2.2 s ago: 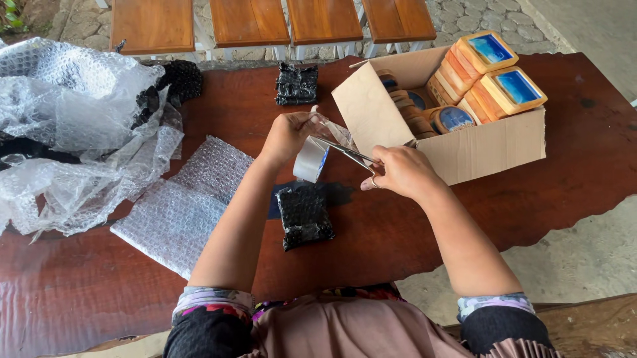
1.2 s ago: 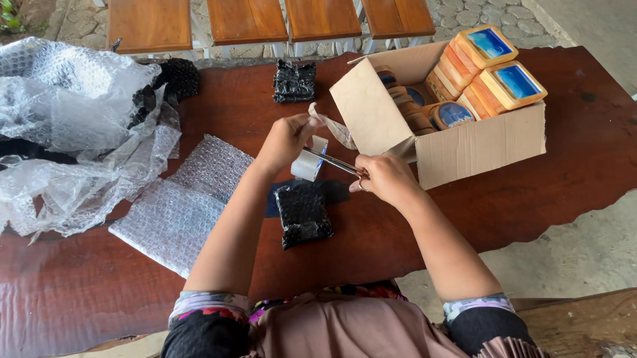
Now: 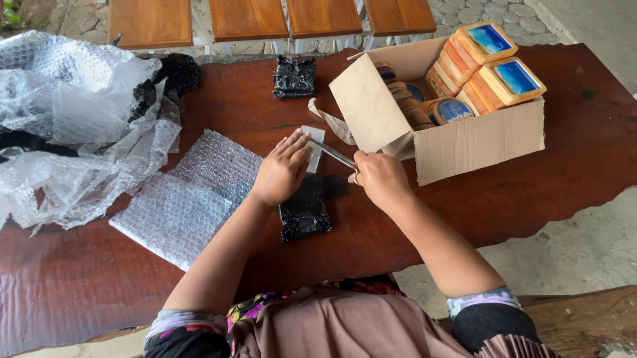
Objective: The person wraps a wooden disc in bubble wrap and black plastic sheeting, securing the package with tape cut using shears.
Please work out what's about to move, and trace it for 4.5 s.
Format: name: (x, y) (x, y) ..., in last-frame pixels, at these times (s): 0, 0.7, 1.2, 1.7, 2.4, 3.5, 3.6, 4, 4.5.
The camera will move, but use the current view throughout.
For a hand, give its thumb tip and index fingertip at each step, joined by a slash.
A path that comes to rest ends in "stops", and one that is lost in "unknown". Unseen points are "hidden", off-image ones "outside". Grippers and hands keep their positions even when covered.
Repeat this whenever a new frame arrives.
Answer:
roll of clear tape: (312, 147) (335, 133) (330, 133) (323, 134) stops
gold-handled metal shears: (340, 157) (357, 152) (358, 153) (351, 152) stops
strip of clear tape: hidden hidden hidden (296, 166) (308, 179) (300, 166) (301, 168) stops
left hand: (310, 155)/(312, 148) (337, 138)/(337, 133) (331, 144)/(332, 141) (284, 164)/(292, 170) (316, 193)/(309, 172) (301, 170)/(298, 163) (298, 175)/(295, 166) (278, 177)/(268, 168) (291, 186)/(278, 183)
right hand: (356, 176)/(363, 171) (363, 177)/(364, 174) (364, 178)/(361, 169) (338, 163)/(337, 163) (316, 176)/(314, 183) (301, 153)/(298, 152) (304, 155)/(302, 154) (312, 157)/(311, 161) (312, 161)/(311, 157)

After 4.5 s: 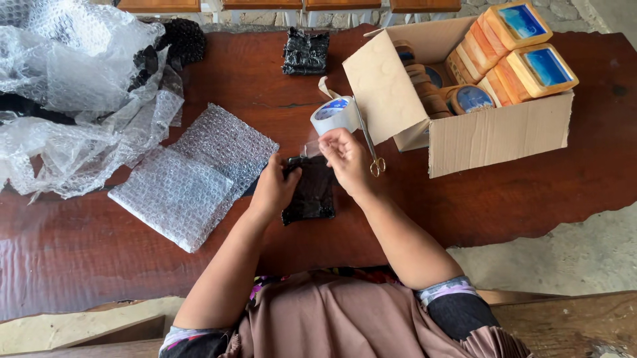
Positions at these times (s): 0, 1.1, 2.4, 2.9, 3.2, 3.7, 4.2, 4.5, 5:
strip of clear tape: (314, 148) (315, 114) (303, 139) (310, 130) (311, 135) (311, 138) (312, 139) (313, 137) (325, 165)
left hand: (298, 169)/(285, 165) (310, 166)/(307, 166) (309, 166)/(305, 158) (309, 167)/(310, 160) (311, 170)/(312, 164) (308, 172)/(309, 164) (309, 165)/(309, 157) (311, 168)/(312, 155) (308, 167)/(297, 159)
right hand: (321, 144)/(320, 140) (314, 164)/(329, 116) (314, 164)/(310, 133) (313, 162)/(320, 126) (315, 160)/(320, 133) (314, 164)/(316, 132) (317, 164)/(318, 132) (317, 162)/(319, 132) (328, 149)/(327, 153)

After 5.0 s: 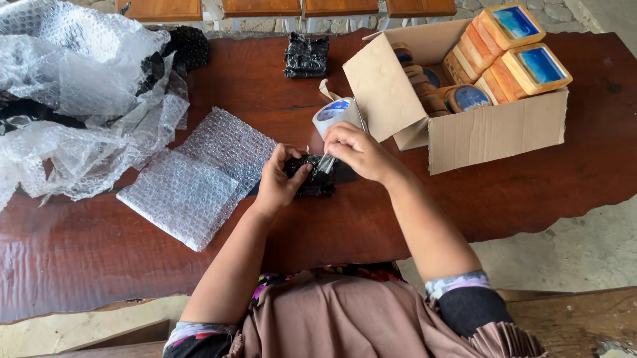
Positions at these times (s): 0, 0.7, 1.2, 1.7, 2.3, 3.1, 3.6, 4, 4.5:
strip of clear tape: (325, 162) (317, 167) (319, 171) (315, 143) (323, 160) (328, 159) (317, 158) (318, 161) hidden
left hand: (309, 165)/(298, 157) (311, 166)/(304, 159) (312, 166)/(314, 153) (309, 165)/(298, 157) (310, 165)/(299, 160) (311, 165)/(304, 144) (311, 168)/(315, 152) stops
right hand: (328, 146)/(328, 150) (312, 157)/(318, 156) (314, 163)/(316, 157) (329, 159)/(322, 139) (324, 160)/(328, 154) (334, 162)/(323, 145) (324, 162)/(317, 144) (320, 165)/(318, 150) (318, 169)/(317, 152)

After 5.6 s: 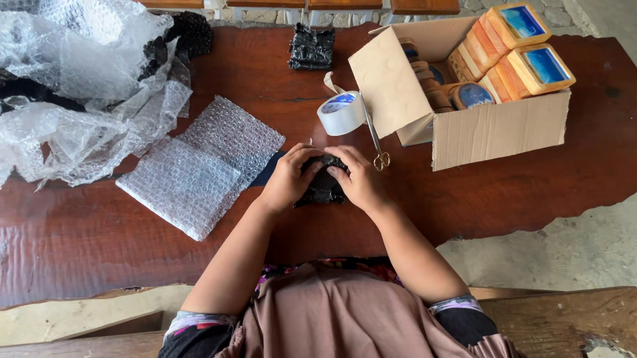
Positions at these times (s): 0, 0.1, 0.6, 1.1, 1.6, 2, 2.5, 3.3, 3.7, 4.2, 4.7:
black plastic-wrapped package: (321, 180) (322, 180) (324, 181) (321, 184) (314, 184) (319, 180) (320, 181) (324, 179) (323, 172) (324, 174) (320, 164)
left hand: (320, 162)/(323, 152) (320, 164)/(324, 154) (321, 165)/(325, 152) (320, 164)/(322, 152) (313, 158)/(319, 157) (315, 163)/(320, 154) (315, 163)/(320, 157) (315, 155)/(319, 150) (324, 167)/(322, 149) (323, 159)/(323, 149) (311, 150)/(309, 150)
right hand: (326, 167)/(323, 147) (325, 168)/(324, 150) (333, 163)/(328, 152) (320, 168)/(318, 163) (316, 183)/(312, 167) (326, 155)/(335, 140) (326, 172)/(326, 143) (332, 157)/(328, 154) (347, 150)/(339, 153) (336, 155)/(330, 149) (325, 172)/(328, 159)

